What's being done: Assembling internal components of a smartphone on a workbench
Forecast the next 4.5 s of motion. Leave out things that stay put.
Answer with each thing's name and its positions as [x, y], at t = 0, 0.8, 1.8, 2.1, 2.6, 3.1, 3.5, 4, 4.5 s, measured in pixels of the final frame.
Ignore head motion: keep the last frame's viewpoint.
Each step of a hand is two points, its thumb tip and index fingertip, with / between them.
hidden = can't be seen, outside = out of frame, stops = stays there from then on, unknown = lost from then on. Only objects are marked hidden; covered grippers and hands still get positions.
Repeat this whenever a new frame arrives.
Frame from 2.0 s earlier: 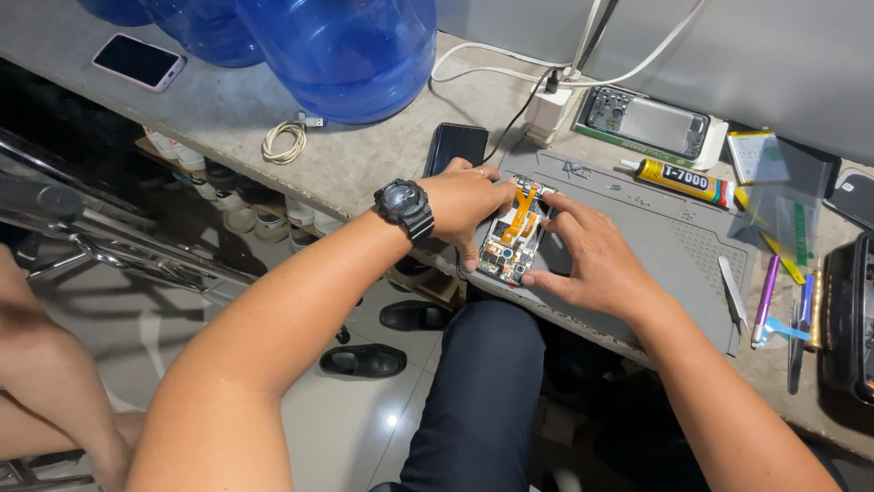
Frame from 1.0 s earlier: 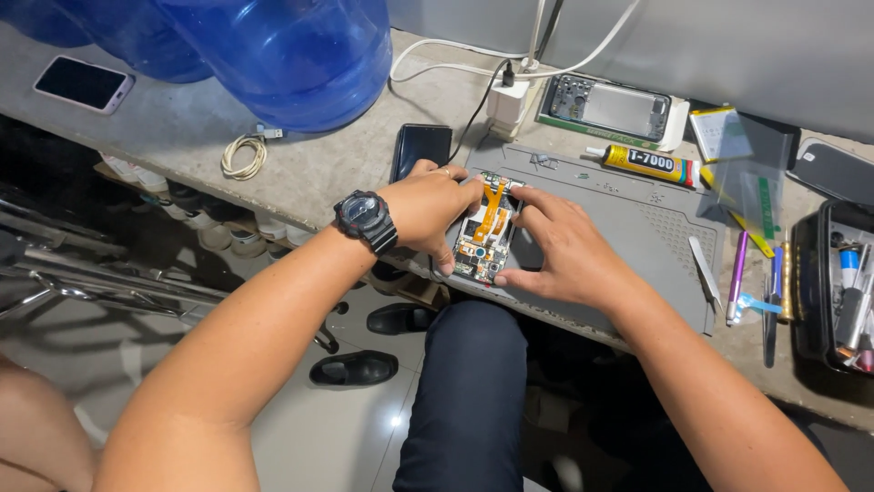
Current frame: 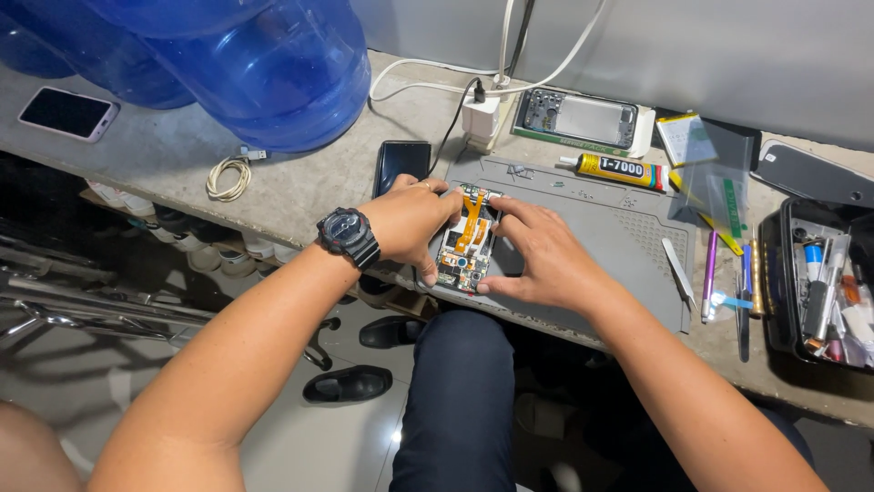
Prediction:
left hand: [434, 287]/[449, 225] [432, 288]/[448, 224] [431, 291]/[469, 202] [433, 290]/[461, 188] [432, 293]/[470, 194] [431, 293]/[470, 193] [431, 291]/[468, 194] [431, 281]/[444, 228] [433, 284]/[445, 235]

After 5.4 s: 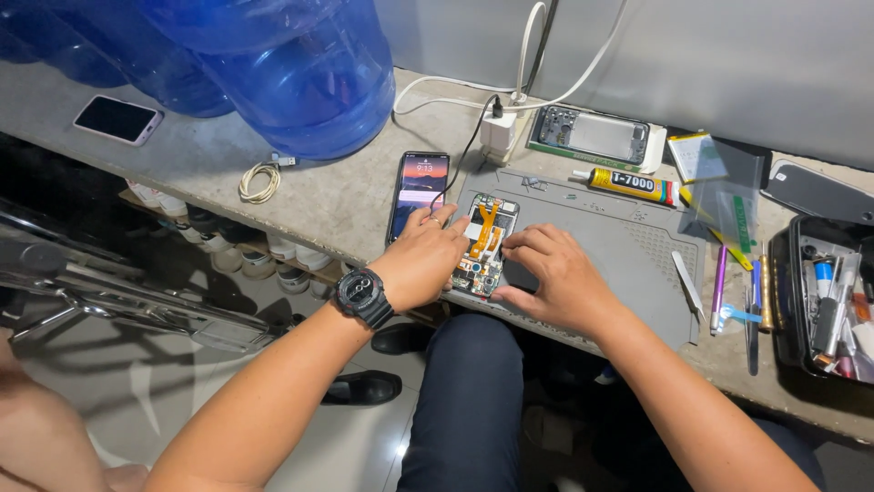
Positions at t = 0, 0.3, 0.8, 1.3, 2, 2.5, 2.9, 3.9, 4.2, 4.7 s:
left hand: [445, 286]/[461, 243] [445, 288]/[460, 241] [448, 284]/[457, 245] [457, 281]/[447, 238] [406, 198]/[398, 188] [444, 273]/[438, 277] [429, 297]/[427, 289] [466, 271]/[482, 262] [465, 272]/[481, 262] [495, 287]/[461, 245]
right hand: [493, 293]/[505, 258] [494, 291]/[505, 257] [493, 292]/[506, 259] [492, 292]/[505, 258] [494, 291]/[507, 256] [496, 291]/[505, 256] [519, 261]/[510, 257] [511, 263]/[503, 259] [504, 267]/[497, 267] [525, 249]/[510, 237]

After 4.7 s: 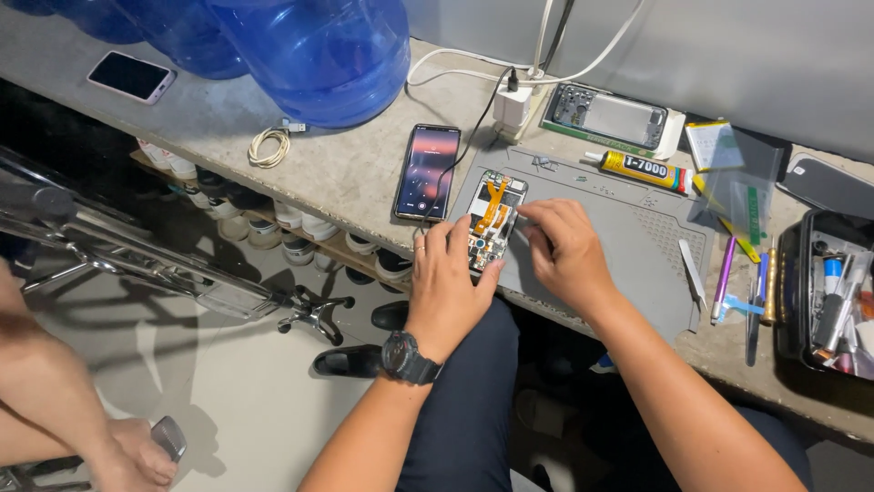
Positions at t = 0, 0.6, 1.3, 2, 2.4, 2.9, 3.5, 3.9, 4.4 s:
opened smartphone chassis with orange flex cables: [492, 223] [488, 225] [482, 235] [466, 241] [507, 230] [511, 252] [491, 226] stops
left hand: [497, 263]/[465, 218] [498, 274]/[466, 226] [488, 291]/[451, 248] [448, 265]/[422, 242] [461, 223]/[448, 179] [459, 230]/[441, 206] [475, 270]/[460, 238] [465, 268]/[456, 237] [456, 246]/[459, 233]
right hand: [529, 227]/[515, 214] [524, 191]/[513, 171] [507, 189]/[504, 186] [496, 199]/[476, 182] [538, 207]/[522, 206] [537, 269]/[533, 260] [501, 255]/[518, 239] [503, 261]/[511, 245] [516, 193]/[504, 177]

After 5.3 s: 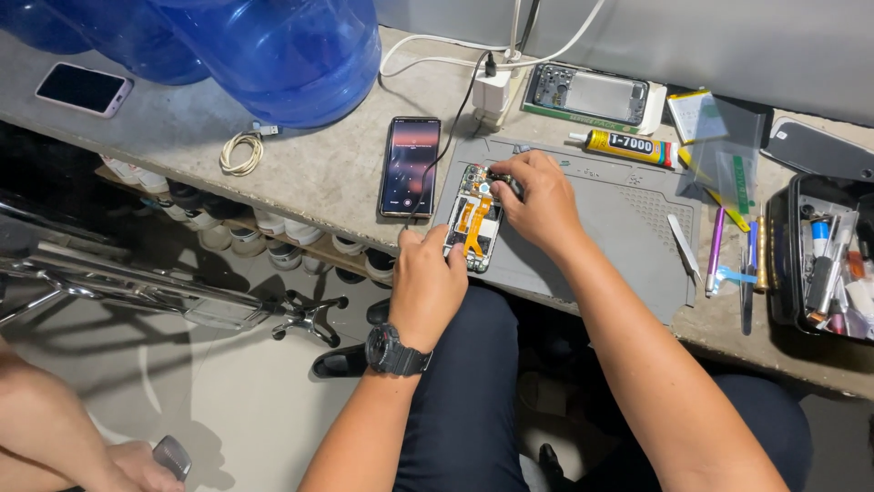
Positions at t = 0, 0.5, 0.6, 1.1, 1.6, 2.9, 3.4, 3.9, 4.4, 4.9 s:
left hand: [457, 248]/[445, 229] [465, 281]/[455, 241] [465, 277]/[454, 240] [468, 273]/[454, 232] [467, 262]/[451, 227] [483, 253]/[458, 219] [489, 263]/[459, 224] [488, 262]/[460, 228] [489, 263]/[460, 228] [475, 237]/[457, 214]
right hand: [496, 185]/[493, 170] [499, 181]/[495, 166] [500, 178]/[496, 164] [505, 171]/[499, 163] [500, 173]/[495, 166] [503, 174]/[498, 169] [511, 171]/[481, 163] [510, 208]/[499, 195] [496, 199]/[484, 186] [479, 197]/[482, 197]

